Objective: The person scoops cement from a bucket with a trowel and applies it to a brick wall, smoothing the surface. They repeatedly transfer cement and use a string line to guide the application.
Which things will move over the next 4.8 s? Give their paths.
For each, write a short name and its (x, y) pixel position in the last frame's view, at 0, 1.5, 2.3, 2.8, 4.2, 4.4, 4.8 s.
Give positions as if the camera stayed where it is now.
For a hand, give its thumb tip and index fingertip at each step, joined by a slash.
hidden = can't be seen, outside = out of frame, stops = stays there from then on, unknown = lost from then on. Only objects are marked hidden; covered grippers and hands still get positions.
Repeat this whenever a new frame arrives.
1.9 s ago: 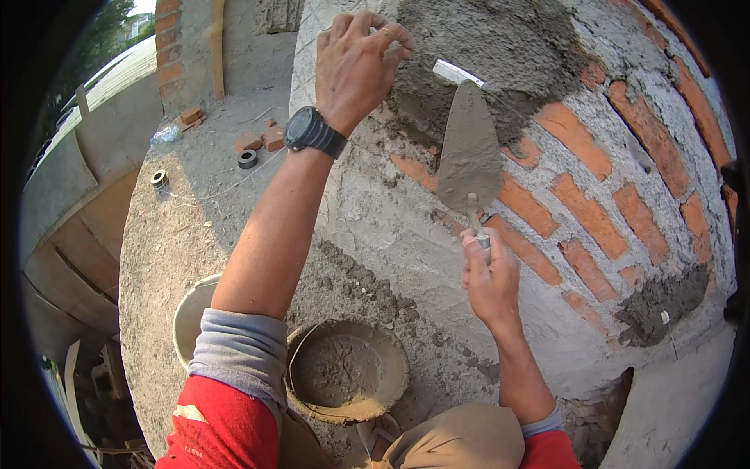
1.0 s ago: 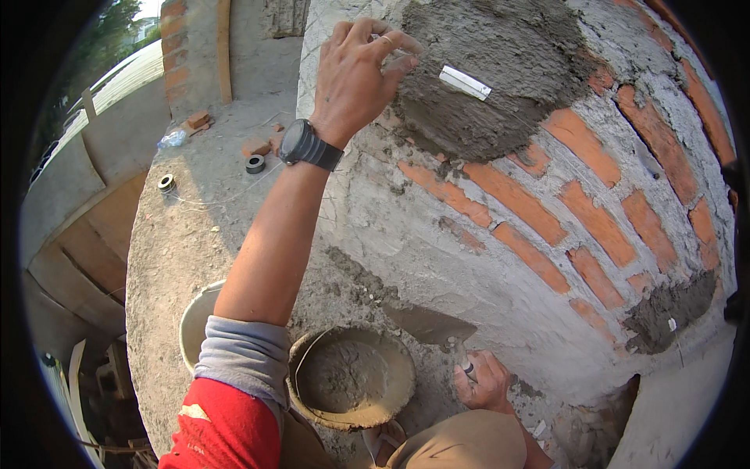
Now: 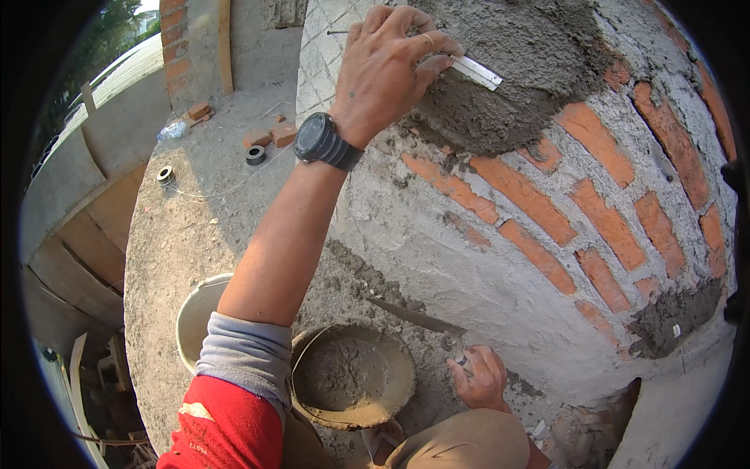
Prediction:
metal trowel with wooden handle: (428, 321) (416, 350) (305, 305) (283, 247) (261, 284) (229, 307) (165, 292)
white plastic bucket: (202, 317) (202, 317) (234, 332) (213, 324) (220, 328) (205, 342) (146, 352)
left hand: (445, 62)/(450, 48) (376, 1)/outside (195, 332)/(189, 325) (241, 294)/(256, 266) (184, 326)/(173, 303) (167, 342)/(155, 320) (108, 317)/(98, 284)
right hand: (451, 365)/(465, 353) (453, 381)/(465, 369) (370, 323)/(378, 307) (330, 254)/(347, 240) (300, 287)/(305, 286) (265, 304)/(265, 300) (203, 306)/(202, 294)

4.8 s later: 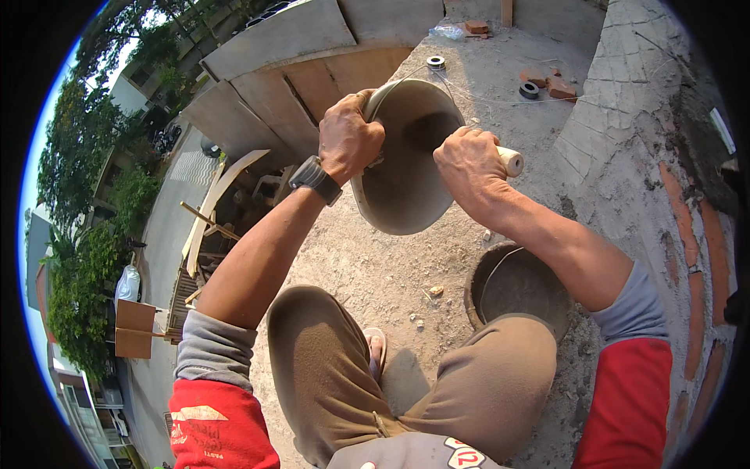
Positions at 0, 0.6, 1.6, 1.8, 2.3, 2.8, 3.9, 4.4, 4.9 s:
metal trowel with wooden handle: (438, 134) (475, 199) (540, 160) (488, 157) (722, 312) (531, 150) (502, 172) (678, 258) (491, 201)
white plastic bucket: (405, 156) (453, 151) (456, 136) (449, 138) (449, 132) (443, 128) (424, 130) (425, 131) (440, 129)
left hand: (372, 118)/(375, 92) (431, 130)/(435, 98) (431, 121)/(422, 103) (426, 115)/(416, 97) (429, 113)/(417, 87) (432, 106)/(433, 67) (410, 102)/(395, 89) (425, 97)/(409, 77) (440, 99)/(435, 62)
right hand: (465, 163)/(470, 155) (494, 209)/(514, 212) (562, 224)/(582, 246) (561, 264)/(580, 272) (700, 373)/(686, 391) (562, 197)/(571, 194) (546, 250)/(567, 261) (679, 319)/(678, 335) (528, 235)/(533, 245)

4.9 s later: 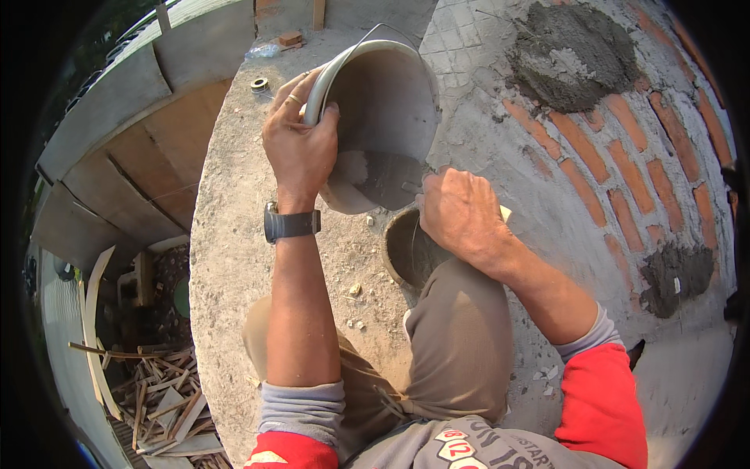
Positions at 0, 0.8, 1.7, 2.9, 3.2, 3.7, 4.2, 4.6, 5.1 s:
metal trowel with wooden handle: (393, 181) (394, 160) (395, 120) (389, 172) (369, 177) (396, 154) (371, 184) (384, 179) (412, 162)
white plastic bucket: (375, 124) (329, 123) (348, 113) (380, 127) (366, 135) (368, 140) (365, 141) (357, 147) (350, 149)
left hand: (330, 105)/(321, 71) (279, 109)/(265, 107) (305, 85)/(283, 66) (347, 102)/(331, 80) (325, 105)/(313, 91) (335, 105)/(320, 90) (321, 105)/(311, 94) (318, 112)/(302, 105) (312, 116)/(297, 111)
right hand: (436, 192)/(442, 198) (448, 194)/(456, 186) (436, 149)/(441, 143) (422, 184)/(427, 188) (393, 175)/(408, 177) (422, 173)/(428, 171) (413, 198)/(421, 197) (429, 203)/(438, 204) (451, 193)/(464, 196)

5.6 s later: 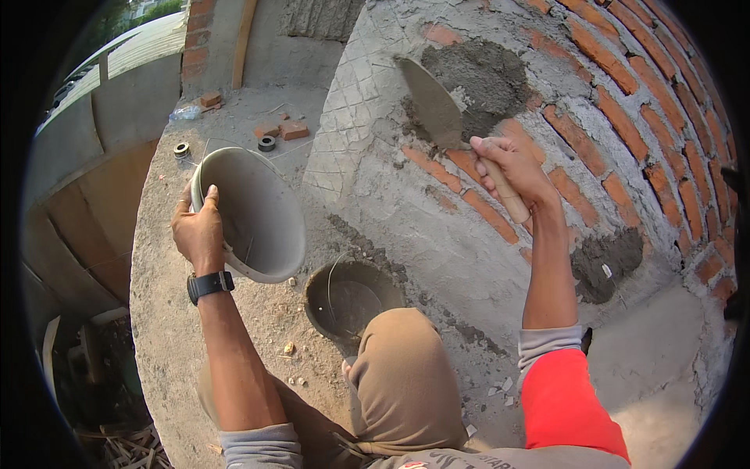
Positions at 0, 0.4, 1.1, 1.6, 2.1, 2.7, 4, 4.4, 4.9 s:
metal trowel with wooden handle: (438, 114) (423, 180) (313, 226) (285, 236) (307, 192) (534, 217) (446, 195) (466, 174) (461, 162)
white plastic bucket: (248, 215) (258, 205) (286, 197) (274, 190) (232, 196) (244, 202) (244, 241) stops
left hand: (210, 189)/(196, 182) (225, 177)/(208, 166) (248, 172)/(235, 151) (231, 170)/(217, 159) (190, 186)/(182, 183) (204, 193)/(190, 194) (407, 79)/(410, 67) (426, 81)/(426, 72) (427, 81)/(431, 75)
right hand: (488, 148)/(486, 166) (470, 210)/(478, 208) (345, 241)/(351, 241) (324, 254)/(335, 252) (369, 226)/(385, 230) (543, 244)/(540, 260) (442, 238)/(441, 245) (454, 222)/(446, 227) (426, 200)/(428, 209)

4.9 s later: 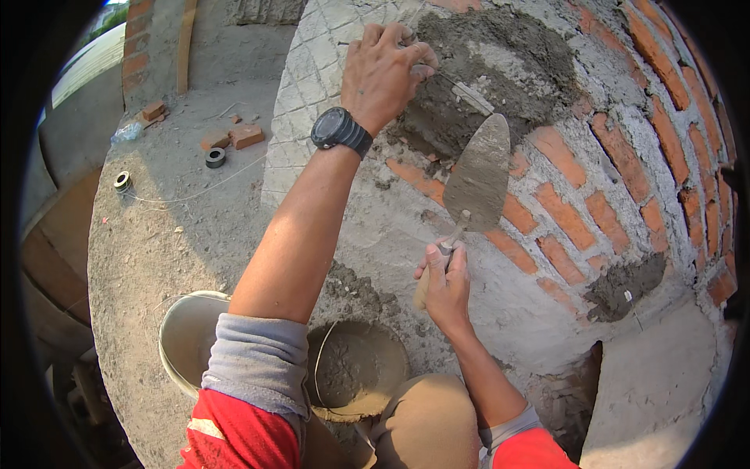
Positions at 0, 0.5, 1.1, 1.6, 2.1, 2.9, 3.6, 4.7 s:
metal trowel with wooden handle: (477, 185) (467, 175) (446, 149) (428, 155) (442, 159) (453, 270) (444, 287) (436, 286)
left hand: (426, 66)/(431, 57) (421, 60)/(430, 58) (425, 66)/(431, 57) (423, 61)/(430, 55) (424, 61)/(431, 55) (451, 102)/(461, 91) (452, 130)/(475, 115) (473, 114)/(471, 81)
right hand: (432, 244)/(432, 251) (420, 227)/(421, 235) (401, 210)/(405, 223) (401, 211)/(401, 231) (419, 217)/(412, 235) (453, 308)/(458, 317) (455, 323)/(455, 334) (451, 327)/(449, 332)

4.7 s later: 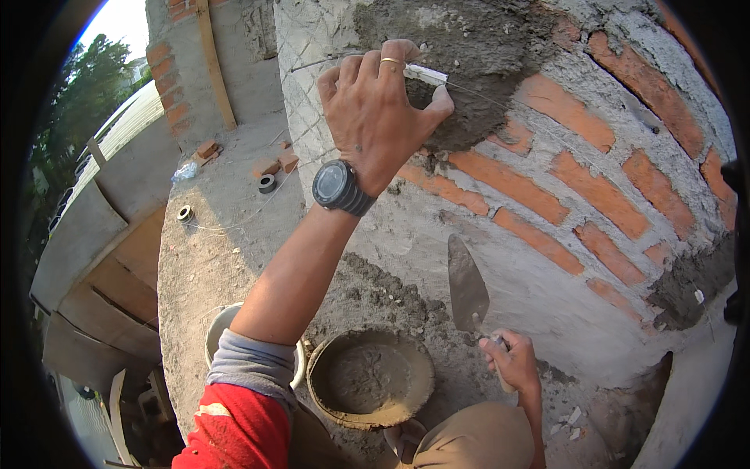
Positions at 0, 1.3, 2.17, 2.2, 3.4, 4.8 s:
metal trowel with wooden handle: (469, 293) (468, 300) (396, 344) (395, 342) (436, 346) (251, 320)
white plastic bucket: (227, 334) (227, 334) (227, 334) (227, 334) (227, 334) (238, 349)
small white tile piece: (425, 75) (419, 80) (324, 336) (324, 336) (274, 407) (278, 430)
left hand: (439, 91)/(413, 56) (425, 97)/(409, 44) (322, 364)/(297, 305) (323, 364)/(297, 305) (280, 409)/(280, 414) (208, 354)/(199, 326)
right hand: (482, 340)/(485, 345) (484, 347)/(488, 354) (450, 364)/(459, 347) (449, 364)/(457, 347) (482, 374)/(490, 361) (278, 331)/(278, 323)

